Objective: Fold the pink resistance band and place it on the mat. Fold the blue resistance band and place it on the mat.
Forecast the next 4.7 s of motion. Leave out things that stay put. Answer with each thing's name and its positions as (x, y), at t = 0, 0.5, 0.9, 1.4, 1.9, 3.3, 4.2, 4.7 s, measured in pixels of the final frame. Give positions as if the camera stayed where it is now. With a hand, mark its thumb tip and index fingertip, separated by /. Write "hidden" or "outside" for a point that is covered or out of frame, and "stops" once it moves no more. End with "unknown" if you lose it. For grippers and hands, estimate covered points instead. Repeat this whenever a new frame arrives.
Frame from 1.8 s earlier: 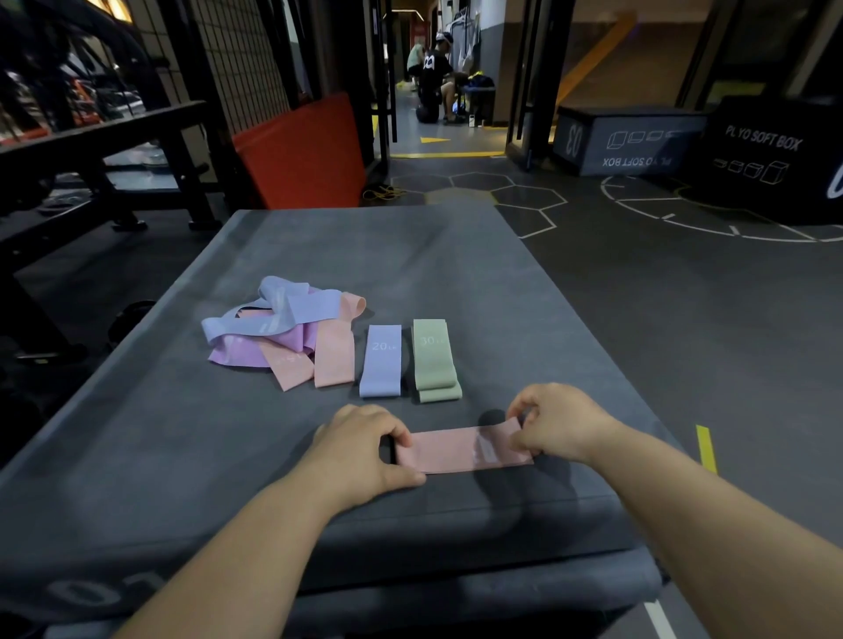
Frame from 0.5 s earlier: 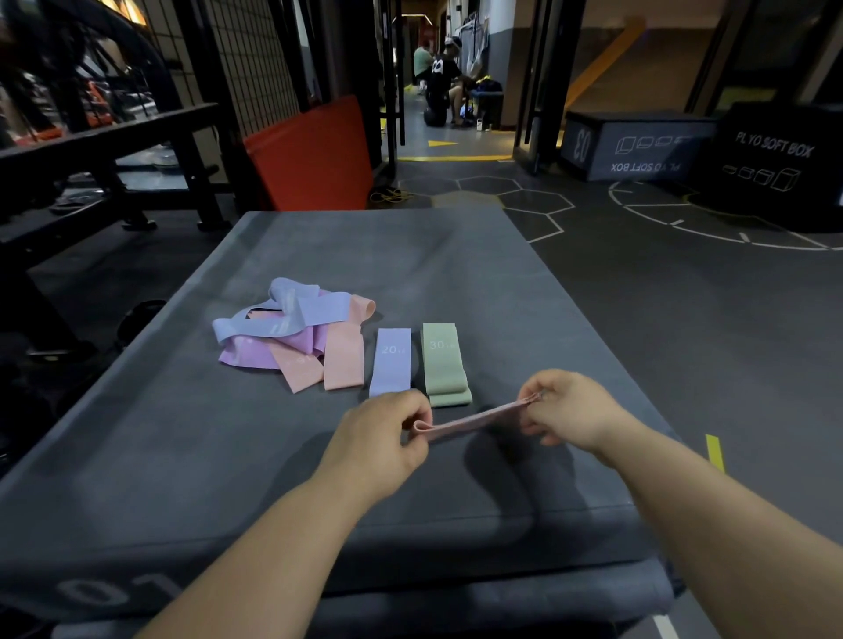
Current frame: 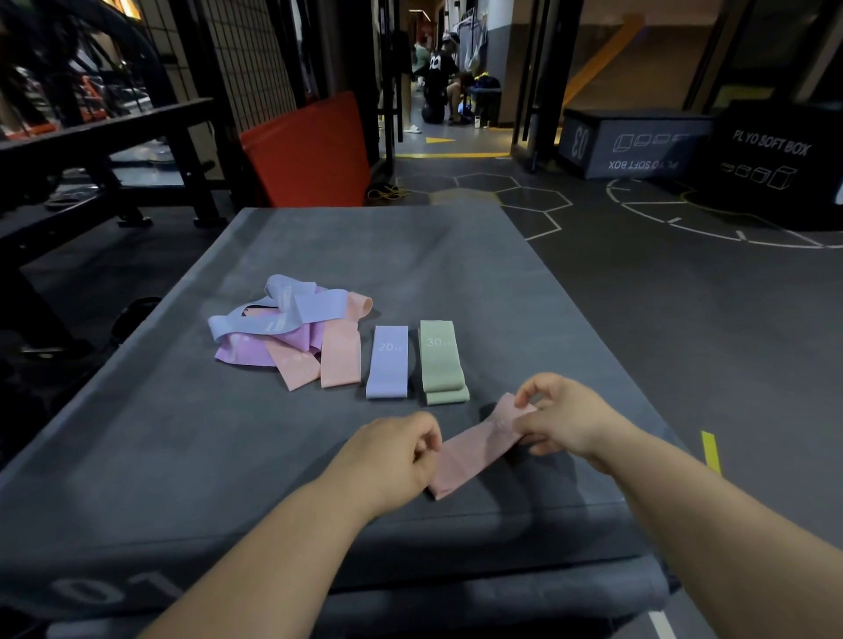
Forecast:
pink resistance band: (477, 447) (502, 434) (538, 396) (546, 359) stops
left hand: (429, 449)/(442, 447) (472, 462)/(470, 444) (521, 414)/(522, 413) (529, 423)/(533, 402) (536, 371)/(538, 362) (506, 365)/(506, 357) (255, 386)/(256, 386) (277, 375)/(278, 388)
right hand: (516, 427)/(519, 410) (541, 402)/(543, 384) (546, 366)/(543, 360) (559, 331)/(542, 326) (548, 329)/(533, 322) (532, 331)/(530, 311) (292, 331)/(283, 306) (299, 327)/(294, 315)

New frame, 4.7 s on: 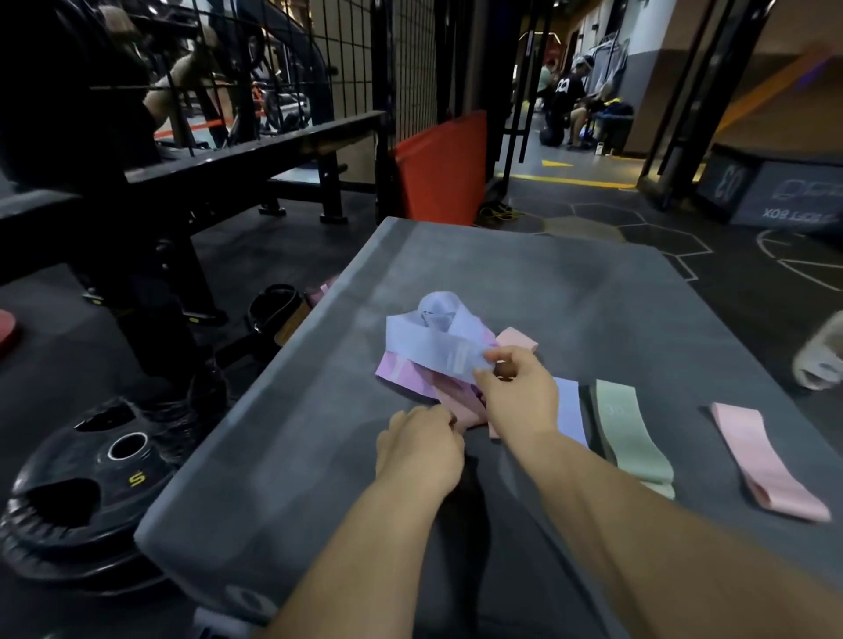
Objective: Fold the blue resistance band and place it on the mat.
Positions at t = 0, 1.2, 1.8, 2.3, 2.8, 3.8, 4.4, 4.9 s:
blue resistance band: (441, 348) (489, 485) (541, 530) (597, 545) (605, 547) (599, 505) (592, 547) (610, 553)
left hand: (451, 415)/(446, 427) (490, 493)/(468, 483) (478, 534)/(487, 549) (495, 516)/(448, 504) (492, 522)/(460, 510) (463, 478)/(471, 476) (469, 511)/(463, 500) (518, 518)/(504, 475)
right hand: (482, 368)/(483, 355) (619, 605)/(620, 605) (759, 603)/(759, 619) (834, 603)/(839, 618) (831, 612)/outside (810, 550)/(802, 553) (799, 625)/(799, 608) (773, 586)/(775, 588)

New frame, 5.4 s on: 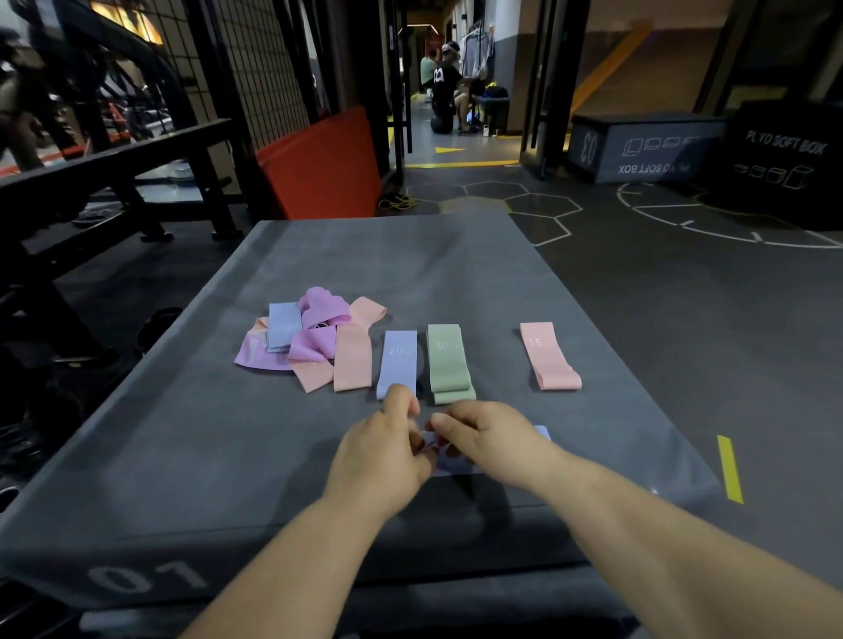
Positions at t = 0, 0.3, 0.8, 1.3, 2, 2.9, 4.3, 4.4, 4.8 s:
blue resistance band: (448, 461) (453, 443) (489, 447) (491, 449) (490, 452) (430, 371) (393, 361) stops
left hand: (436, 438)/(412, 408) (438, 454)/(424, 393) (448, 463)/(433, 411) (456, 473)/(433, 437) (439, 441)/(439, 409) (397, 405)/(400, 414) (384, 380)/(380, 364) (384, 380)/(381, 356) (391, 382)/(382, 360)
right hand: (431, 417)/(435, 443) (470, 434)/(473, 424) (541, 439)/(534, 412) (546, 451)/(542, 429) (560, 452)/(580, 450) (472, 334)/(473, 327) (405, 327)/(396, 333) stops

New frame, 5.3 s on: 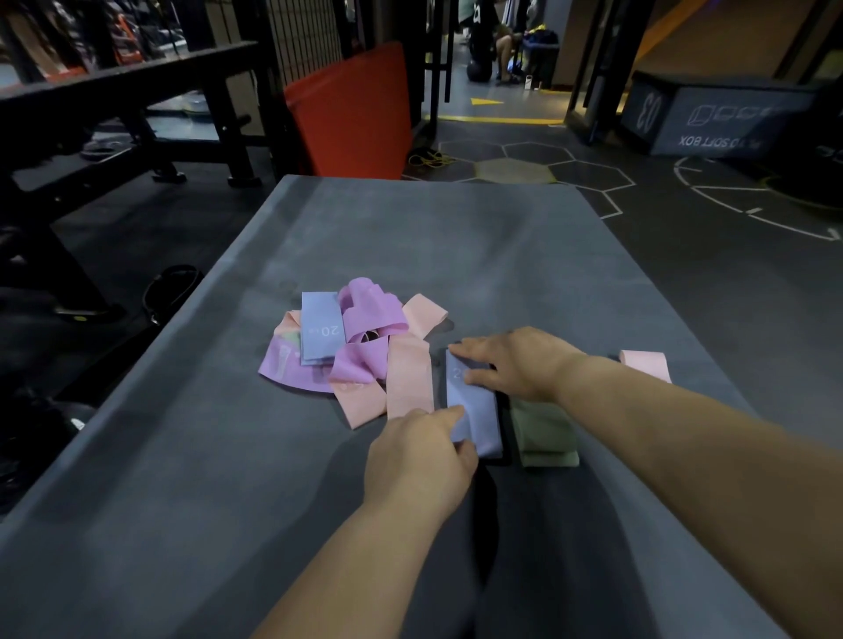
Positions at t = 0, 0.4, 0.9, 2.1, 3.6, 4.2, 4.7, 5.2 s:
blue resistance band: (321, 327) (321, 327) (321, 327) (321, 327) (384, 488) (445, 504) (500, 524) (515, 520)
left hand: (465, 429)/(458, 414) (474, 434)/(458, 416) (475, 436)/(464, 398) (349, 403)/(345, 411) (357, 492)/(299, 419) (401, 507)/(382, 479) (420, 540)/(395, 521) (382, 527)/(353, 478)
right hand: (464, 374)/(451, 345) (462, 371)/(448, 340) (464, 368)/(450, 338) (340, 349)/(341, 361) (494, 619)/(513, 596) (600, 532)/(600, 535) (659, 542)/(625, 505) (687, 547)/(664, 520)

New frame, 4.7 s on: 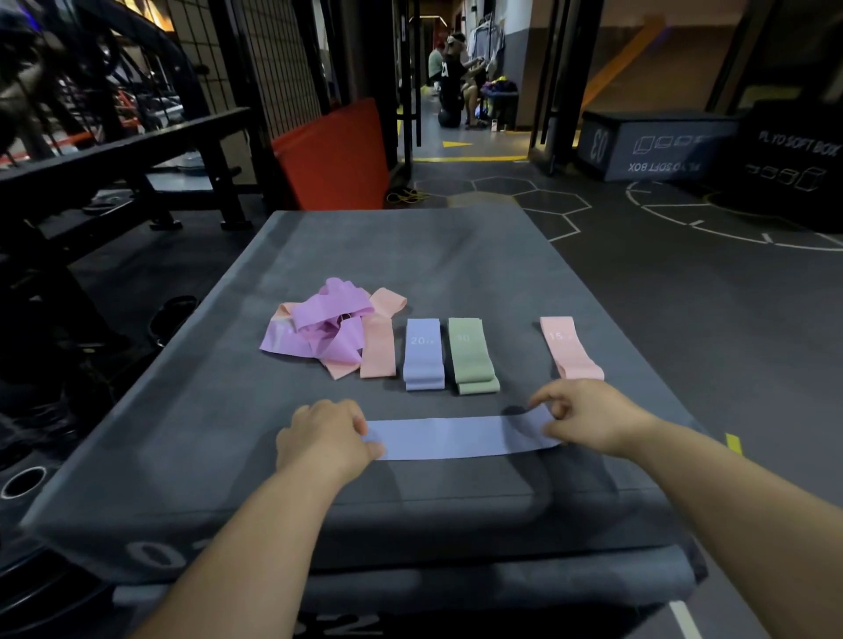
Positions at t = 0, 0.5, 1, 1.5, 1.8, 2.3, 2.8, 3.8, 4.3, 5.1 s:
blue resistance band: (445, 437) (457, 436) (457, 436) (456, 422) (448, 412) (438, 428) (428, 432) (424, 444) (440, 443) (480, 434)
left hand: (381, 437)/(363, 427) (354, 433)/(333, 407) (333, 428)/(348, 421) (331, 418)/(340, 419) (322, 399)/(333, 415) (336, 415)/(330, 411) (308, 426)/(298, 421) (337, 435)/(318, 416) (428, 427)/(404, 408) (444, 451)/(435, 401)
right hand: (550, 428)/(528, 408) (570, 430)/(555, 414) (567, 425)/(561, 418) (577, 412)/(567, 409) (565, 405)/(566, 404) (565, 422)/(558, 415) (555, 443)/(555, 429) (526, 448)/(539, 436) (442, 419)/(418, 391) (519, 418)/(513, 395)

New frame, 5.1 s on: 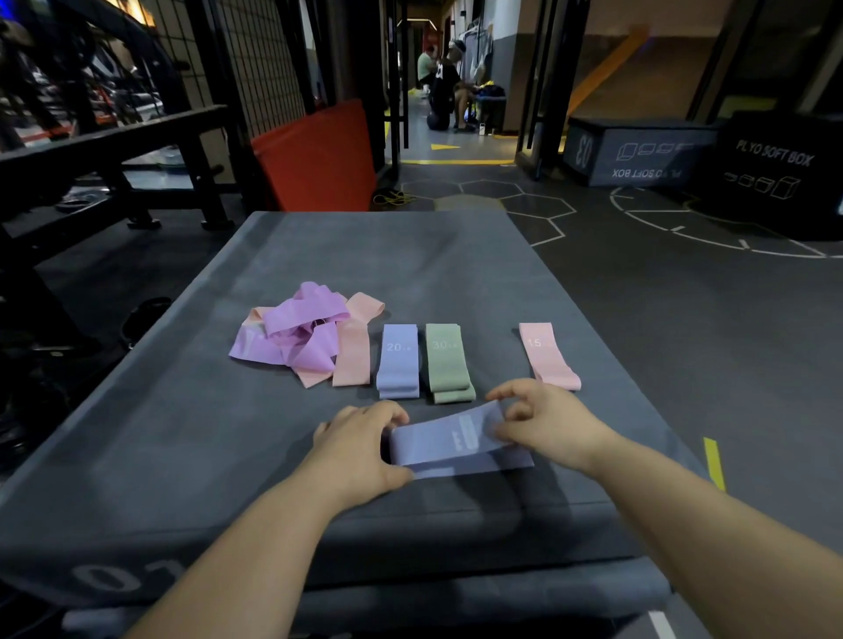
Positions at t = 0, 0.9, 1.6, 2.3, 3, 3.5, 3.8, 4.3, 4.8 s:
blue resistance band: (454, 444) (464, 451) (466, 452) (466, 451) (464, 445) (466, 453) (460, 443) (440, 398) (400, 346)
left hand: (416, 464)/(408, 411) (426, 472)/(405, 445) (421, 447)/(409, 443) (417, 456)/(411, 423) (416, 451)/(425, 441) (419, 458)/(424, 438) (424, 463)/(431, 432) (394, 431)/(399, 437) (385, 371)/(370, 369)
right hand: (493, 429)/(487, 404) (524, 450)/(509, 427) (525, 449)/(520, 433) (518, 449)/(517, 440) (499, 421)/(518, 425) (509, 437)/(509, 427) (500, 411)/(494, 406) (472, 352)/(477, 334) (414, 307)/(408, 303)

